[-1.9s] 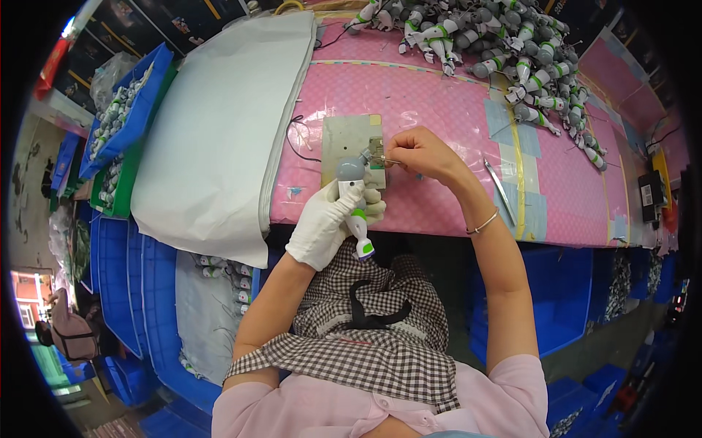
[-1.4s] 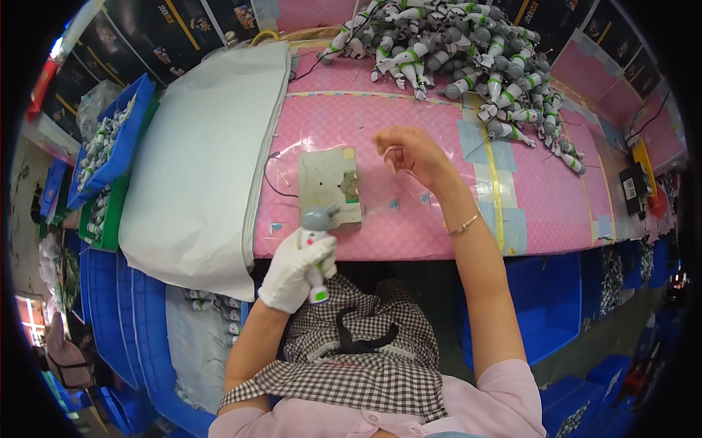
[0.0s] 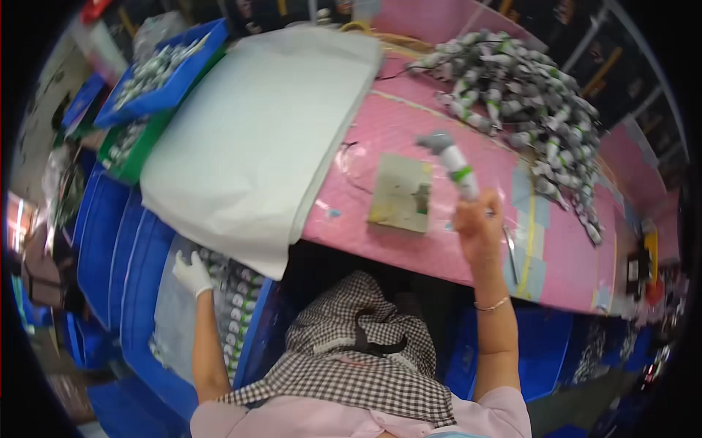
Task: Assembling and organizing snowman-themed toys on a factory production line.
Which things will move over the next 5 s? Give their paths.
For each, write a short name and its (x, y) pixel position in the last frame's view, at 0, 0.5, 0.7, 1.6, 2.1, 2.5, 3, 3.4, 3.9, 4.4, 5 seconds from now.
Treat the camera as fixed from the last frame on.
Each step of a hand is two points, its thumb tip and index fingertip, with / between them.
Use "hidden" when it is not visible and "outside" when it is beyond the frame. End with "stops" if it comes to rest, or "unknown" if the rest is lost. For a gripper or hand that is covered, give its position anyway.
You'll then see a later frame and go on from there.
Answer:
white, gray and green toy arm: (457, 170) (400, 202) (397, 211) (399, 271) (399, 243) (404, 241) (349, 235) (236, 264) (219, 283) (215, 283) (207, 283)
white, gray and green toy arm: (467, 114) (467, 114) (467, 114) (467, 114) (467, 114) (467, 114) (466, 106) (473, 103) (509, 141) (403, 188) (417, 193)
left hand: (203, 253)/(190, 255) (381, 169)/(408, 174) (378, 176)/(412, 182) (424, 273)/(416, 268) (413, 228)/(414, 224) (415, 226)/(417, 221) (330, 213)/(365, 207) (215, 247)/(238, 237) (204, 273)/(205, 277) (227, 221)/(233, 215) (378, 182)/(392, 179)
right hand: (492, 204)/(496, 216) (408, 278)/(404, 245) (406, 274)/(398, 248) (442, 212)/(437, 213) (435, 203)/(430, 215) (438, 201)/(435, 213) (471, 122)/(480, 105) (477, 111)/(484, 98) (520, 139)/(518, 133) (418, 219)/(424, 214) (467, 256)/(443, 212)

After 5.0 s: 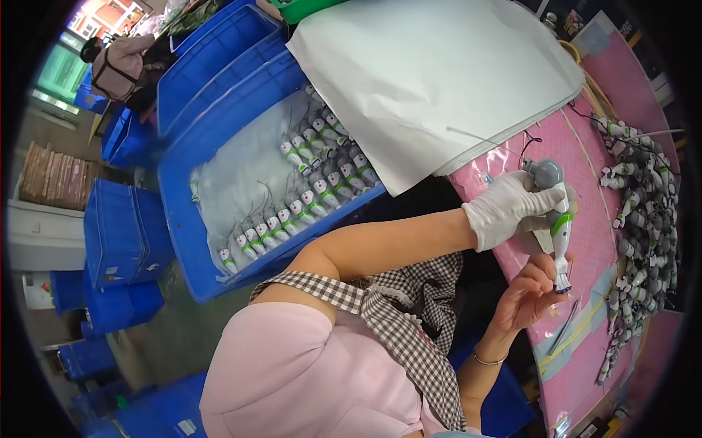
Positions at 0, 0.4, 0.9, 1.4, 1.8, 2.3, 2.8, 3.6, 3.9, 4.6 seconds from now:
white, gray and green toy arm: (558, 219) (506, 199) (483, 236) (486, 253) (495, 230) (490, 228) (298, 154) (298, 154) (298, 154) hidden
left hand: (561, 188)/(562, 193) (517, 157)/(537, 176) (513, 198)/(529, 233) (527, 267)/(515, 264) (547, 232)/(534, 237) (539, 225)/(535, 233) (261, 184)/(259, 188) (260, 179)/(255, 183) (303, 142)/(294, 150) outside
right hand: (562, 299)/(569, 250) (483, 269)/(494, 247) (589, 255)/(586, 239) (564, 250)/(558, 245) (553, 236)/(542, 245) (554, 230)/(543, 243) (584, 256)/(587, 244) (566, 256)/(569, 249) (570, 259)/(572, 252) (548, 262)/(548, 259)

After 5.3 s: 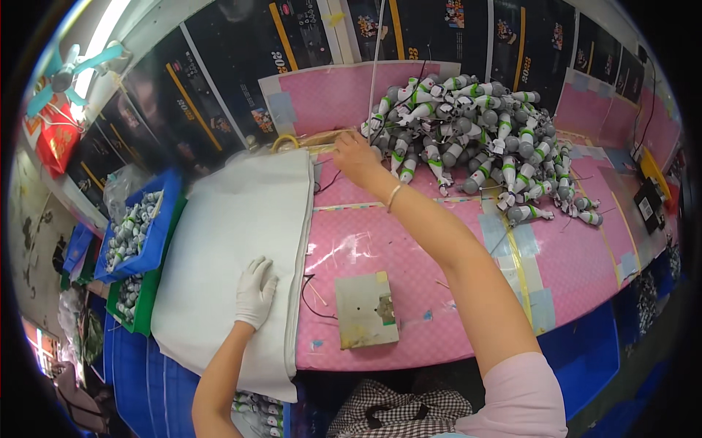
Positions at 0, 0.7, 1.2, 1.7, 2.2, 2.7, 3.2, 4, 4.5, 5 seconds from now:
white, gray and green toy arm: (370, 140) (346, 240) (326, 305) (349, 324) (353, 330) (351, 325) (351, 326) (321, 316) (341, 345) (368, 368)
thin wooden pick: (443, 285) (434, 285) (428, 286) (379, 314) (367, 330) (369, 324) (363, 330) (425, 292) hidden hidden
left hand: (271, 279)/(266, 263) (299, 258)/(309, 248) (314, 299)/(307, 291) (334, 332)/(320, 322) (342, 345)/(327, 331) (343, 330)/(328, 328) (336, 332)/(334, 331) (296, 322)/(294, 299) (304, 315)/(351, 302) (338, 336)/(393, 333)
right hand: (341, 155)/(338, 149) (373, 260)/(363, 265) (436, 292)/(428, 280) (379, 324)/(378, 319) (372, 331)/(372, 328) (369, 333)/(371, 328) (367, 334)/(368, 332) (426, 296)/(425, 293) (413, 290)/(408, 286) (416, 282)/(404, 278)

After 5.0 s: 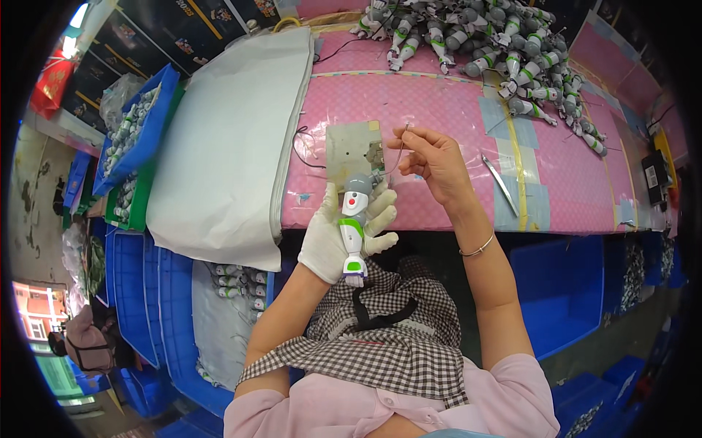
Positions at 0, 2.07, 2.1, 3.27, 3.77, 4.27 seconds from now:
white, gray and green toy arm: (353, 222) (368, 214) (368, 214) (334, 226) (233, 282) (233, 311)
thin wooden pick: hidden (379, 221) (377, 221) (441, 141) stops
left hand: (325, 184)/(382, 184) (369, 218)/(356, 207) (370, 218)/(355, 208) (316, 221)/(324, 210) (224, 277)/(228, 271) (229, 300)/(233, 297)
right hand: (409, 133)/(398, 131) (392, 223)/(389, 211) (388, 225)/(385, 214) (431, 162)/(428, 147) (316, 275)/(305, 243) (424, 171)/(418, 163)

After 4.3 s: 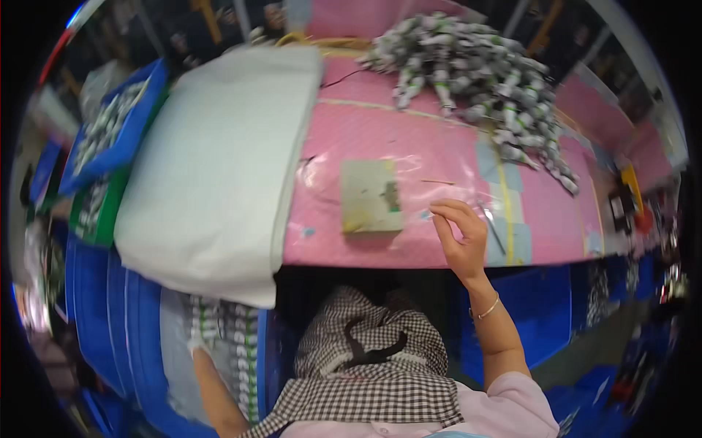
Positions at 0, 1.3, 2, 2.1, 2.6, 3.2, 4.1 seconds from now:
white, gray and green toy arm: hidden (367, 181) (368, 245) (371, 260) (381, 281) (377, 244) (359, 252)
left hand: (193, 324)/(197, 321) (337, 155)/(341, 143) (338, 204)/(384, 207) (345, 216)/(390, 223) (393, 259)/(395, 260) (375, 218)/(388, 220) (336, 219)/(378, 229)
right hand: (442, 215)/(438, 206) (438, 222)/(407, 202) (425, 187)/(409, 187) (423, 177)/(405, 176) (427, 193)/(416, 195) (402, 195)/(404, 207) (447, 180)/(451, 178)

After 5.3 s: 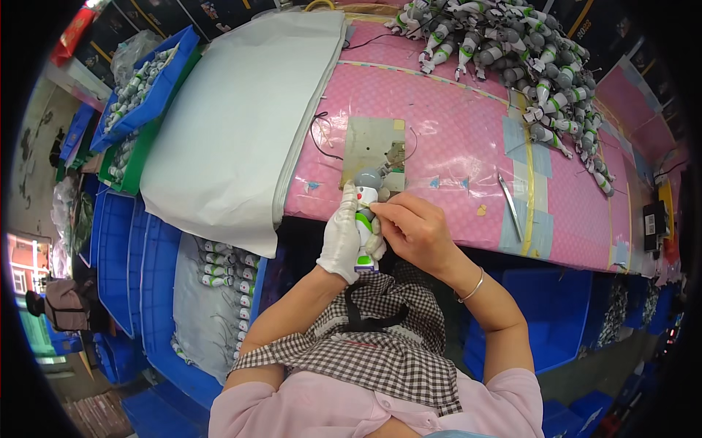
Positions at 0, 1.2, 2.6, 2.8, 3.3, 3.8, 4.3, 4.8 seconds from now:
white, gray and green toy arm: (365, 218) (366, 219) (368, 219) (367, 219) (370, 217) (373, 213) (326, 224) (224, 285)
thin wooden pick: (372, 208) (375, 208) (376, 209) (374, 220) (376, 204) (378, 198) (453, 171) (450, 171)
left hand: (345, 187)/(375, 209) (339, 188)/(380, 201) (341, 189)/(380, 199) (340, 188)/(378, 199) (342, 185)/(376, 200) (347, 182)/(379, 200) (310, 209)/(322, 206) (210, 276)/(212, 285)
right hand: (387, 213)/(380, 202) (391, 218)/(384, 210) (393, 217)/(387, 210) (390, 223)/(384, 216) (390, 215)/(384, 205) (394, 209)/(389, 200) (462, 178)/(461, 169) (471, 168)/(474, 155)

